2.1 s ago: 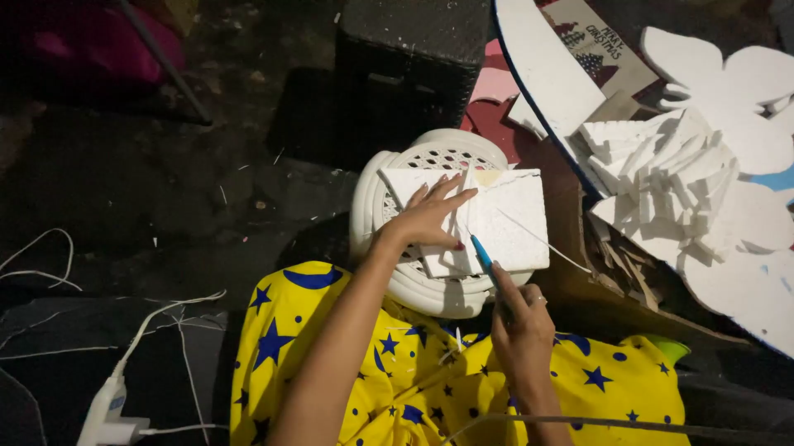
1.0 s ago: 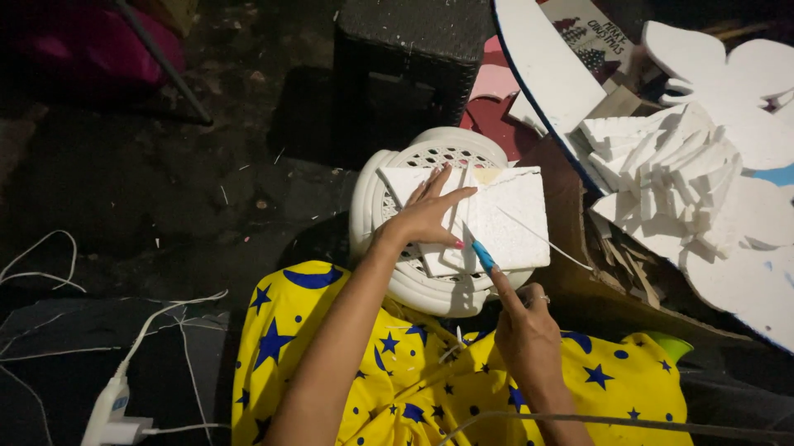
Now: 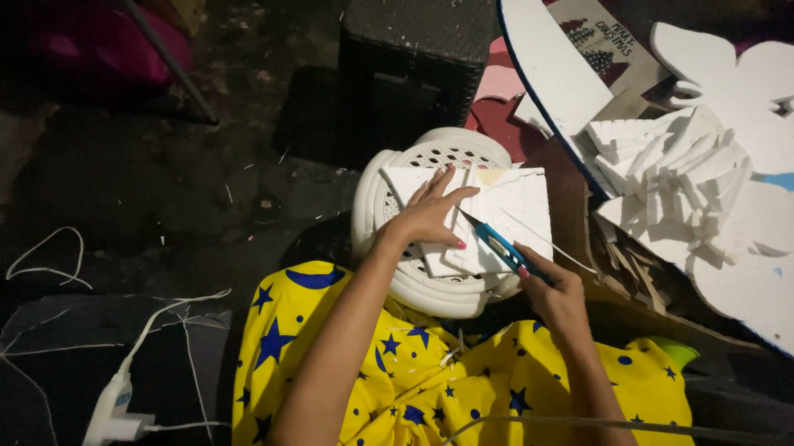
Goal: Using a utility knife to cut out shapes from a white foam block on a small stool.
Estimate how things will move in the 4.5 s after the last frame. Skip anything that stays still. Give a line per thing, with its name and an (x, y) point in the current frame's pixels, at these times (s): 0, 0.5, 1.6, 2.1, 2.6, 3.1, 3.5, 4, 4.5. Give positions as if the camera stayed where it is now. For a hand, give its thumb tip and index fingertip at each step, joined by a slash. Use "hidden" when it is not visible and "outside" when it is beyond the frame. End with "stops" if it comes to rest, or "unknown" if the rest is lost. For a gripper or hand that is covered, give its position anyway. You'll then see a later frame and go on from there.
right hand: (524, 276)/(518, 245) (528, 291)/(522, 259) (513, 279)/(495, 242) (523, 293)/(501, 256) (523, 276)/(516, 240) (537, 272)/(529, 241) (536, 274)/(530, 242) (535, 291)/(526, 253) (519, 268)/(508, 238)

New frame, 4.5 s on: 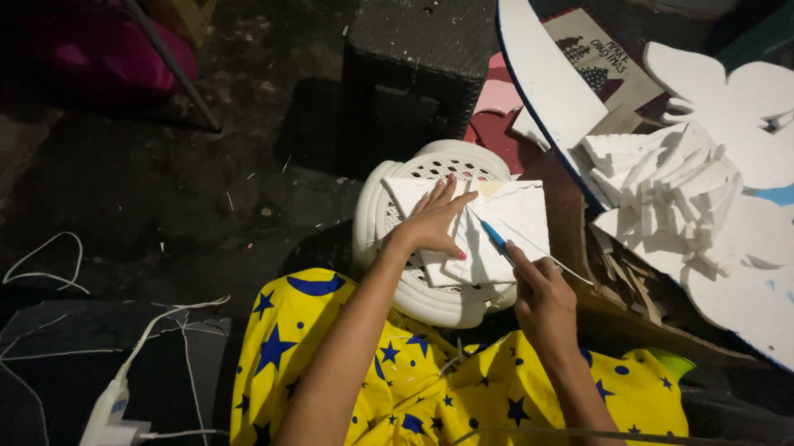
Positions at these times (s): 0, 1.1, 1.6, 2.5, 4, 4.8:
blue utility knife: (498, 240) (510, 244) (500, 232) (502, 237) (500, 237) (489, 225)
right hand: (518, 275)/(508, 246) (537, 279)/(523, 246) (525, 266)/(518, 233) (519, 268)/(517, 236) (521, 277)/(509, 243) (510, 265)/(495, 230)

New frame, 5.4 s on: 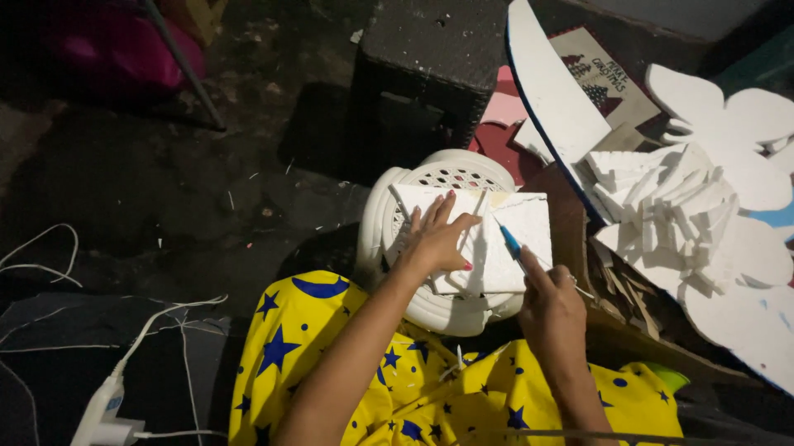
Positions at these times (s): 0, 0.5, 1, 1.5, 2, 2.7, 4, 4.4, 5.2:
blue utility knife: (512, 244) (510, 240) (512, 238) (511, 247) (522, 236) (500, 232) (512, 235) (511, 241) (517, 231)
right hand: (531, 290)/(522, 250) (524, 272)/(525, 241) (526, 276)/(526, 239) (529, 283)/(529, 252) (538, 274)/(540, 238) (514, 267)/(508, 235) (523, 264)/(526, 232) (523, 274)/(526, 242) (527, 269)/(531, 233)

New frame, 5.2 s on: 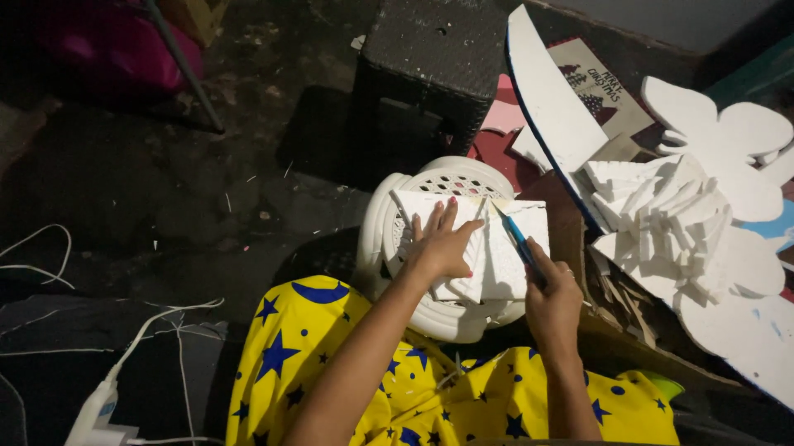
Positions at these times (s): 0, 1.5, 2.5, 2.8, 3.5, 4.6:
blue utility knife: (517, 238) (499, 246) (517, 245) (515, 250) (530, 256) (527, 247)
carved white foam wedge: (473, 255) (466, 250) (467, 253) (470, 251) (483, 248) (489, 260)
left hand: (468, 273)/(477, 221) (453, 291)/(459, 267) (431, 245)/(432, 228) (474, 304)/(461, 261) (474, 292)/(457, 248) (489, 306)/(461, 265)
right hand: (527, 275)/(531, 240) (495, 292)/(495, 264) (505, 290)/(513, 258) (511, 287)/(518, 258) (518, 290)/(529, 267) (501, 267)/(507, 267)

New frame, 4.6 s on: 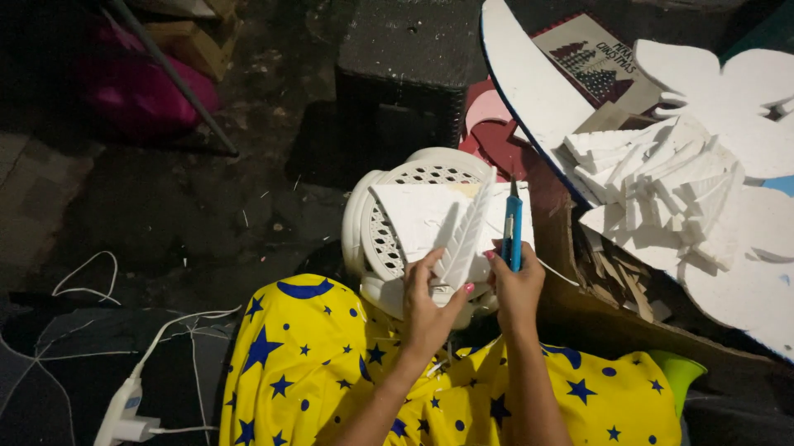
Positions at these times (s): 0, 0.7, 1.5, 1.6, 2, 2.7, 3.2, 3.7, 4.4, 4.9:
blue utility knife: (512, 228) (508, 235) (652, 251) (652, 251) (587, 240) (557, 231) (576, 239) (582, 237) (581, 239) (535, 245)
carved white foam wedge: (464, 242) (488, 218) (607, 146) (610, 146) (600, 145) stops
flat white foam sheet: (452, 228) (452, 228) (452, 228) (452, 228) (452, 228) (447, 219) (431, 205) (490, 136) (496, 129) (425, 153)
left hand: (472, 288)/(443, 251) (486, 269)/(473, 230) (601, 178)/(601, 135) (619, 184)/(596, 127) (374, 210)/(370, 194) (364, 210)/(349, 202) (354, 233)/(335, 227) (486, 146)/(477, 119) (473, 147)/(471, 123) (332, 198)/(329, 183)
right hand: (488, 249)/(494, 249) (478, 258)/(489, 261) (620, 268)/(614, 256) (623, 266)/(615, 258) (564, 256)/(563, 257) (535, 246)/(536, 260) (555, 255)/(548, 255) (559, 253)/(551, 254) (562, 252)/(554, 255) (514, 261)/(513, 271)

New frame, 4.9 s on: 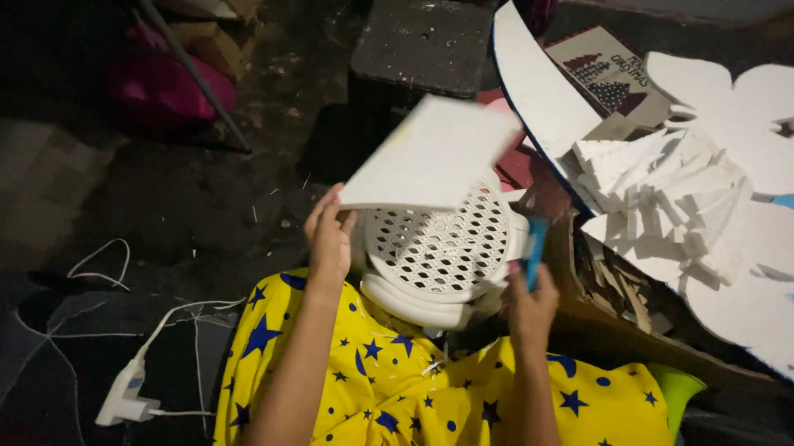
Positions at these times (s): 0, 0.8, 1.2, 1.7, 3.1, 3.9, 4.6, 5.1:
blue utility knife: (533, 251) (460, 269) (534, 262) (528, 262) (544, 261) (425, 201) stops
flat white foam sheet: (428, 156) (396, 159) (388, 162) (388, 169) (463, 239) stops
left hand: (339, 196)/(337, 181) (317, 201)/(315, 189) (307, 206)/(305, 193) (306, 208)/(304, 197) (409, 247)/(405, 220) (409, 202)/(404, 191) (408, 200)/(401, 198) (410, 198)/(402, 200)
right hand: (512, 265)/(510, 275) (461, 296)/(469, 293) (524, 284)/(534, 296) (519, 286)/(528, 290) (537, 279)/(533, 284) (432, 220)/(432, 196) (433, 222)/(432, 202) (433, 225)/(432, 204)

